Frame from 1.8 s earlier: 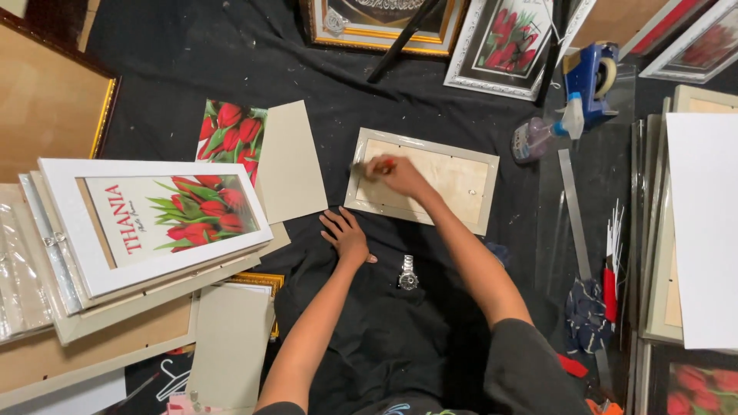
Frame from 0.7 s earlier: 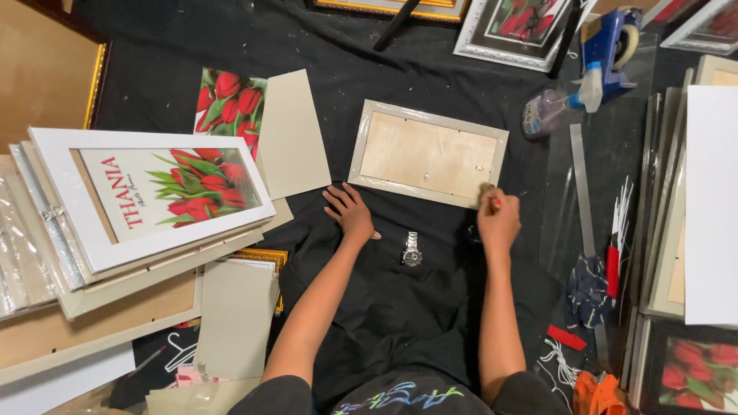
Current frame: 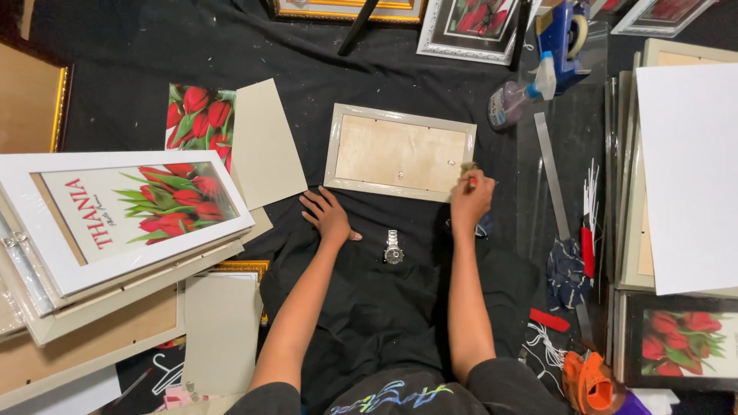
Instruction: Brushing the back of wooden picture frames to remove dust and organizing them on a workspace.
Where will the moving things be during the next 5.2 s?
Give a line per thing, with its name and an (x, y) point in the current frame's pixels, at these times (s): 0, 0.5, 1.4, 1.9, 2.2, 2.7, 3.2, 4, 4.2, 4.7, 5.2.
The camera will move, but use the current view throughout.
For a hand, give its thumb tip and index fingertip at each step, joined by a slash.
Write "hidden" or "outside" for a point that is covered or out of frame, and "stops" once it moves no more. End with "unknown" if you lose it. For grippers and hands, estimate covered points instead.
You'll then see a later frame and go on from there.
red-handled paintbrush: (470, 178) (364, 143) (338, 129) (390, 95) (459, 124) (471, 130) (464, 198) (436, 124) (389, 212) (359, 198) (352, 177)
left hand: (326, 216)/(318, 184) (324, 211)/(318, 185) (337, 219)/(319, 185) (341, 225)/(316, 187) (342, 225)/(319, 186) (352, 235)/(318, 186) (324, 209)/(318, 184) (328, 213)/(319, 182) (344, 229)/(320, 186) (334, 194)/(317, 182) (345, 223)/(317, 185)
right hand: (465, 185)/(465, 179) (360, 156)/(359, 145) (347, 135)/(338, 134) (391, 111)/(384, 98) (455, 134)/(452, 125) (472, 142)/(465, 133) (470, 204)/(463, 205) (436, 135)/(434, 131) (395, 220)/(391, 223) (364, 207)/(360, 208) (352, 182)/(350, 187)

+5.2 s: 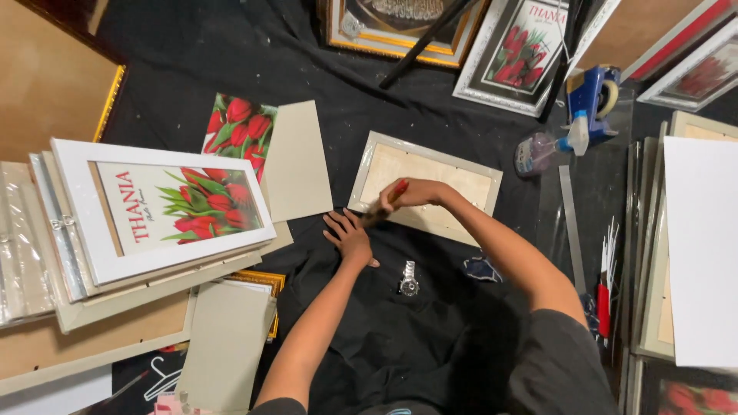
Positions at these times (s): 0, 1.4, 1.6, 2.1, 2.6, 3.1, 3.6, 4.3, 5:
red-handled paintbrush: (384, 205) (361, 223) (425, 230) (350, 203) (370, 188) (482, 195) (495, 180) (412, 141) (518, 222)
left hand: (363, 248)/(344, 208) (360, 239)/(343, 212) (367, 267)/(345, 213) (362, 243)/(340, 215) (350, 227)/(344, 206) (348, 232)/(345, 209) (367, 267)/(346, 213) (352, 238)/(342, 212) (358, 242)/(344, 215)
right hand: (384, 210)/(381, 214) (359, 234)/(358, 230) (424, 236)/(419, 233) (410, 215)/(411, 206) (366, 197)/(366, 187) (472, 204)/(474, 197) (491, 181)/(490, 179) (412, 149)/(411, 144) (513, 211)/(528, 202)

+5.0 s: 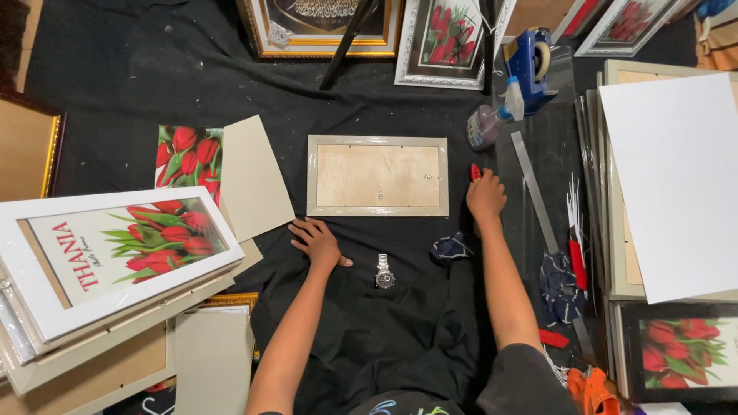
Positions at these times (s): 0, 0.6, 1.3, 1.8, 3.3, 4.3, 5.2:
beige picture frame with gold inner trim: (377, 175) (378, 175) (380, 175) (396, 160) (384, 173) stops
spray bottle with blue and white nozzle: (491, 120) (491, 120) (491, 120) (491, 120) (491, 159) (411, 224) (488, 125)
left hand: (328, 244)/(307, 220) (326, 185)/(307, 182) (315, 176)/(312, 177) (297, 159)/(313, 149) (341, 214)/(320, 206) stops
right hand: (472, 184)/(485, 173) (439, 199)/(450, 183) (444, 190)/(448, 177) (475, 172)/(476, 162) (492, 128)/(499, 131) (389, 197)/(391, 194) (490, 113)/(495, 108)

